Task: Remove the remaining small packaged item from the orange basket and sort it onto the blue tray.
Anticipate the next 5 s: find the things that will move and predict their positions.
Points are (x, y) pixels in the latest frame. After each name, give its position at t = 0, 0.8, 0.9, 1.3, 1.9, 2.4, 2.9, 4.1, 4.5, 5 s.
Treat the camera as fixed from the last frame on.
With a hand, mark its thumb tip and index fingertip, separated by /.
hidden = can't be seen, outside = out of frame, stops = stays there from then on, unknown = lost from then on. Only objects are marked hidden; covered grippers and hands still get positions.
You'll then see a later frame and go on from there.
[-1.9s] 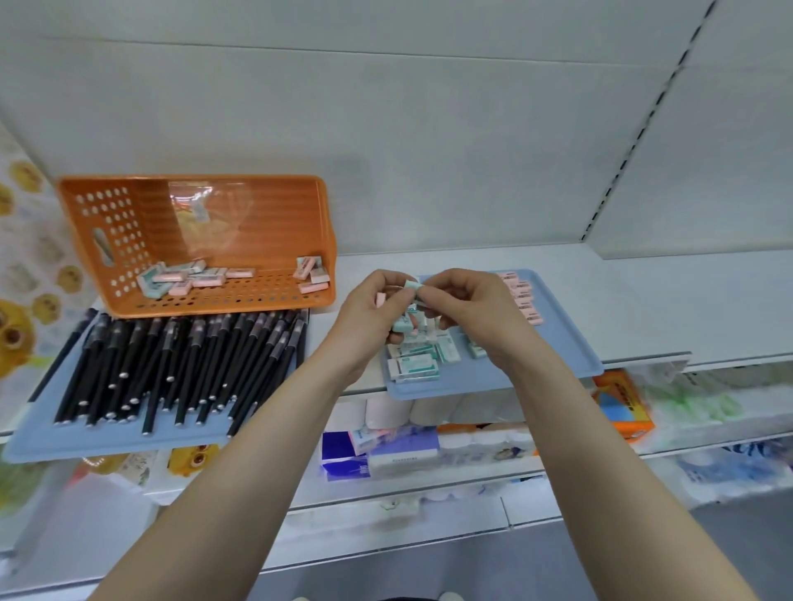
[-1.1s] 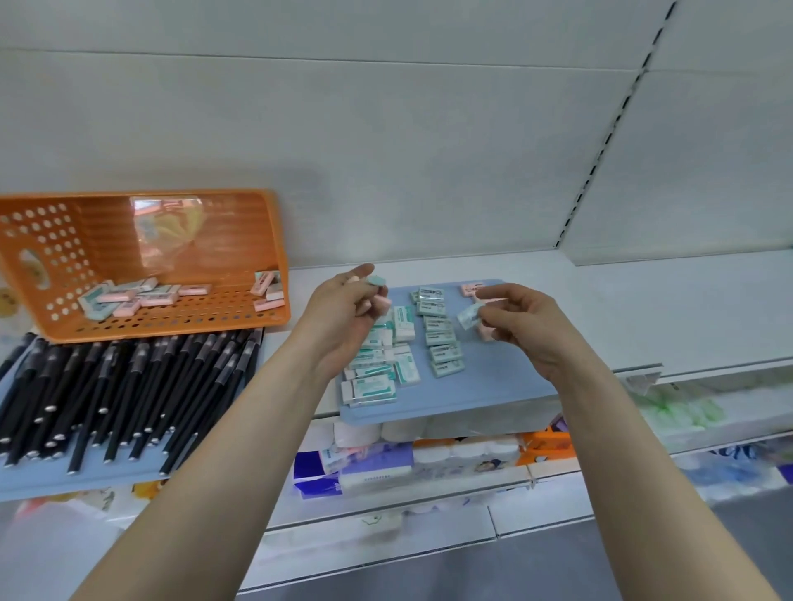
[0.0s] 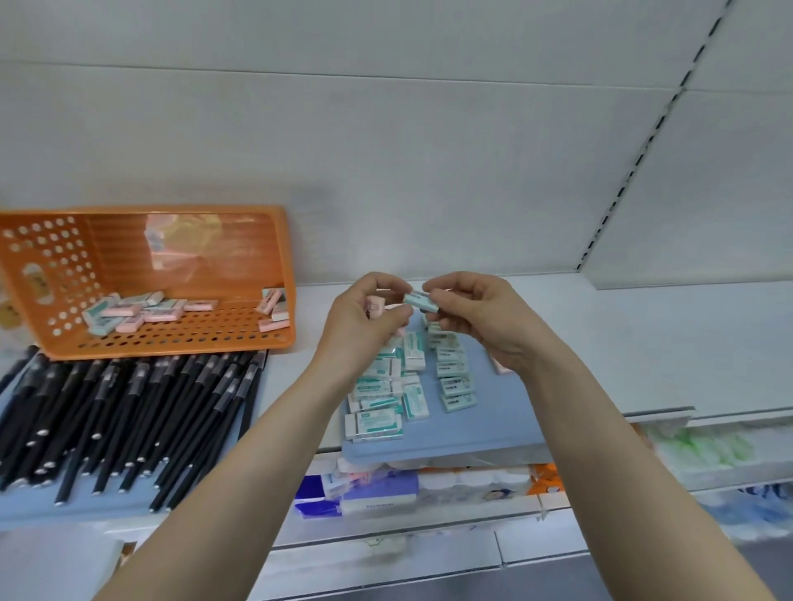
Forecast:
small green eraser: (421, 301) (453, 289) (448, 300) hidden hidden hidden hidden hidden hidden hidden
small pink eraser: (375, 306) (377, 294) (375, 289) (397, 294) (510, 307) (522, 337) (500, 340) hidden hidden hidden
small pink eraser: hidden (340, 294) (337, 293) (349, 297) (414, 302) (455, 316) (456, 329) hidden (528, 389) (528, 389)
left hand: (408, 308)/(408, 289) (370, 292)/(375, 268) (369, 288)/(368, 262) (391, 294)/(388, 276) (431, 313)/(438, 284) (467, 338)/(463, 297) (467, 350)/(463, 310) (372, 358)/(387, 336) (155, 339)/(126, 304) (191, 315)/(158, 295)
right hand: (434, 293)/(426, 293) (467, 294)/(456, 280) (461, 299)/(450, 289) (423, 288)/(414, 294) (516, 319)/(512, 299) (538, 334)/(528, 323) (506, 340)/(492, 323) (457, 335)/(451, 331) (246, 327)/(218, 298) (257, 318)/(246, 307)

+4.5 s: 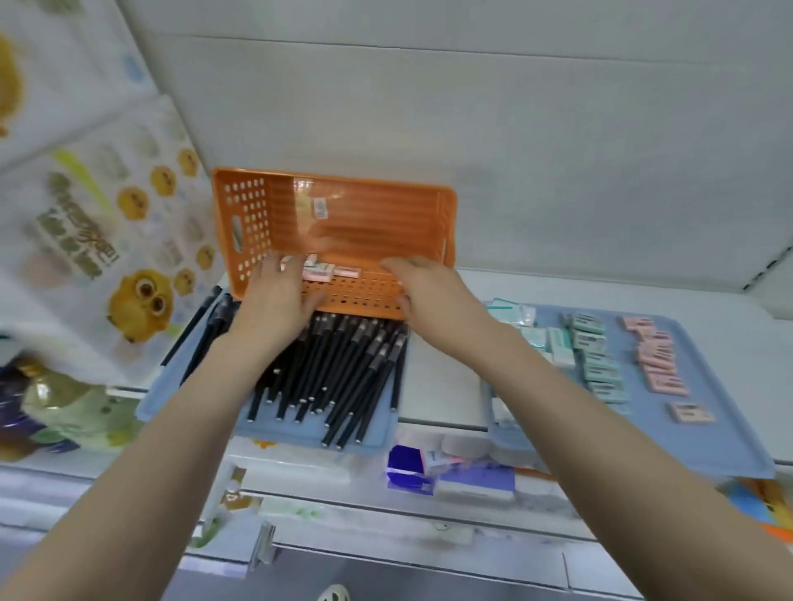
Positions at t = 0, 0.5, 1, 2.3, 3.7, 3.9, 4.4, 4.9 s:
white and green wrapped eraser: hidden hidden hidden (373, 222) (617, 316) (624, 327) (596, 368) hidden
small pink eraser: hidden hidden hidden (410, 244) (681, 377) (689, 380) hidden hidden
left hand: (320, 296)/(298, 261) (343, 279)/(313, 257) (366, 291)/(352, 258) (375, 233)/(378, 225) (608, 330)/(615, 315) (618, 337)/(623, 324) (542, 280)/(537, 283) (518, 329)/(526, 265)
right hand: (406, 297)/(383, 266) (407, 291)/(393, 278) (384, 288)/(381, 262) (418, 256)/(411, 246) (690, 376)/(677, 365) (674, 324)/(663, 318) (609, 356)/(605, 347) (571, 362)/(565, 358)

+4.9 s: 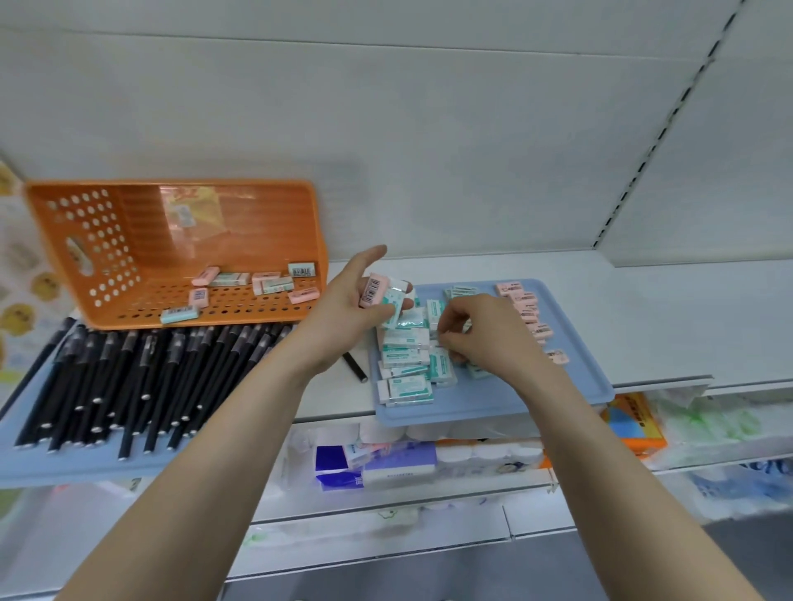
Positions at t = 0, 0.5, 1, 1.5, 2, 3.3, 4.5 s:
white and green wrapped eraser: (394, 301) (443, 300) (434, 317) hidden hidden hidden hidden
small pink eraser: (373, 290) (365, 279) (356, 279) (367, 282) (421, 289) (537, 308) hidden
left hand: (390, 311)/(389, 249) (374, 279)/(391, 266) (359, 276)/(367, 269) (372, 282)/(380, 264) (408, 299)/(413, 270) (490, 342)/(481, 318) (197, 309)/(199, 282)
right hand: (446, 334)/(440, 331) (455, 279)/(454, 282) (439, 294)/(432, 296) (442, 336)/(440, 334) (435, 291)/(434, 286) (523, 315)/(525, 302) (302, 297)/(281, 272)

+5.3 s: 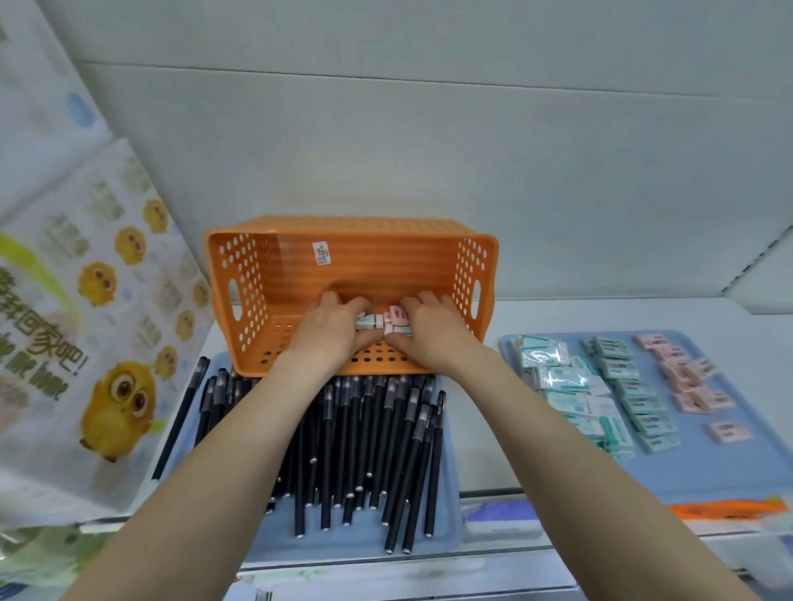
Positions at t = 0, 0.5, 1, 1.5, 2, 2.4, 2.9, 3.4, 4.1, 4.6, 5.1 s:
small pink eraser: hidden hidden hidden hidden (376, 331) (391, 329) (389, 299) (540, 350) outside (762, 430) (758, 429)
small green eraser: hidden hidden hidden hidden hidden (400, 348) (399, 334) (582, 398) hidden hidden (733, 372)
white and green wrapped eraser: hidden hidden hidden hidden hidden (332, 287) (339, 301) (474, 338) (654, 349) (670, 347) (621, 341)
small pink eraser: hidden hidden hidden hidden hidden (325, 304) (326, 321) (454, 362) (638, 376) (656, 370) (609, 364)
small green eraser: hidden hidden hidden hidden hidden (321, 326) (315, 345) (433, 368) (624, 405) (641, 400) (595, 392)
left hand: (383, 331)/(367, 310) (382, 335)/(376, 301) (397, 342)/(391, 321) (373, 336)/(356, 316) (354, 297)/(345, 303) (312, 267)/(338, 285) (337, 297)/(328, 291) (463, 327)/(471, 316) (654, 331)/(640, 344) (668, 315)/(656, 338) (619, 315)/(611, 333)
right hand: (386, 330)/(403, 305) (398, 322)/(402, 317) (427, 332)/(411, 309) (387, 332)/(392, 316) (374, 333)/(372, 316) (398, 321)/(391, 321) (392, 310)/(388, 302) (531, 359)/(512, 349) (779, 370)/(773, 365) (749, 421)/(752, 413) (711, 383)/(704, 350)

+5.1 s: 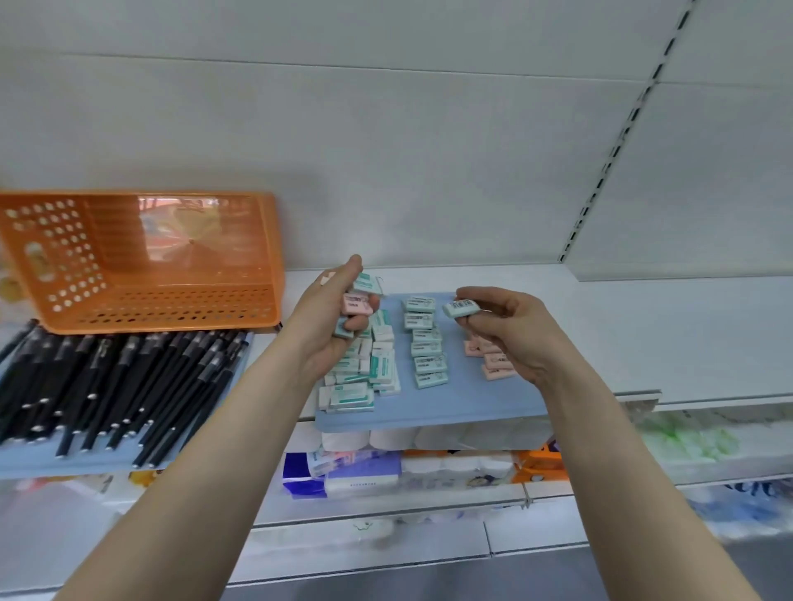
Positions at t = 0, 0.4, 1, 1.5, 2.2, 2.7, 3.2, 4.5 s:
small green eraser: (461, 307) (446, 295) (439, 300) (439, 314) (430, 330) stops
white and green wrapped eraser: (367, 284) (350, 279) (351, 279) (351, 280) (356, 282) (396, 282) (387, 331) hidden
small pink eraser: (357, 304) (342, 299) (339, 296) (334, 300) (334, 304) (362, 310) (317, 312) (378, 310)
small pink eraser: hidden hidden hidden (316, 269) (315, 274) (353, 273) (323, 276) (478, 277)
white and green wrapped eraser: hidden hidden hidden hidden (304, 282) (339, 281) (316, 291) (365, 274)
small green eraser: (343, 328) (327, 322) (325, 318) (317, 324) hidden hidden (298, 332) hidden
left hand: (361, 260)/(359, 277) (346, 257)/(342, 272) (346, 276)/(344, 268) (343, 277)/(343, 273) (343, 285)/(337, 277) (372, 285)/(373, 275) (325, 284)/(336, 280) (379, 292)/(387, 282)
right hand: (465, 323)/(460, 294) (458, 299)/(453, 293) (449, 299)/(450, 292) (448, 295)/(430, 289) (441, 335)/(421, 321) (415, 282)/(408, 278) (393, 312)/(385, 311) (475, 277)/(477, 281)

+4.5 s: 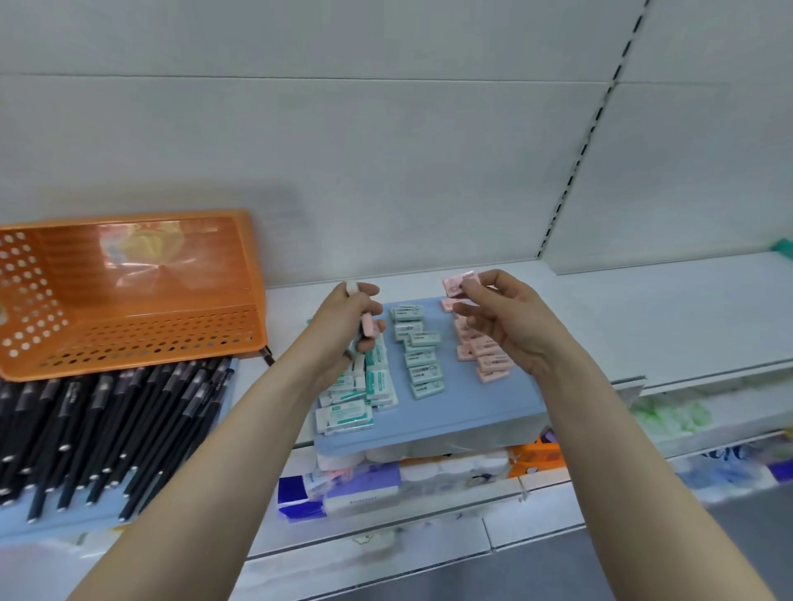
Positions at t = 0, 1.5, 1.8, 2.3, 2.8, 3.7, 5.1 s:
small pink eraser: (368, 325) (387, 308) (404, 304) (442, 293) (490, 315) hidden hidden
white and green wrapped eraser: (352, 289) (364, 286) (370, 279) (367, 294) (397, 306) (448, 337) hidden
small green eraser: hidden (360, 324) (370, 328) (363, 335) (383, 351) hidden hidden
small pink eraser: hidden hidden hidden hidden hidden (403, 333) (334, 296)
left hand: (368, 306)/(375, 295) (366, 304)/(381, 274) (388, 297)/(388, 268) (373, 274)/(378, 275) (397, 301)/(407, 289) (435, 326)/(431, 334) (324, 299)/(325, 288)
right hand: (464, 284)/(466, 287) (465, 293)/(471, 288) (445, 276)/(448, 285) (457, 295)/(445, 288) (500, 325)/(497, 307) (467, 319)/(460, 322) (363, 268)/(360, 281)

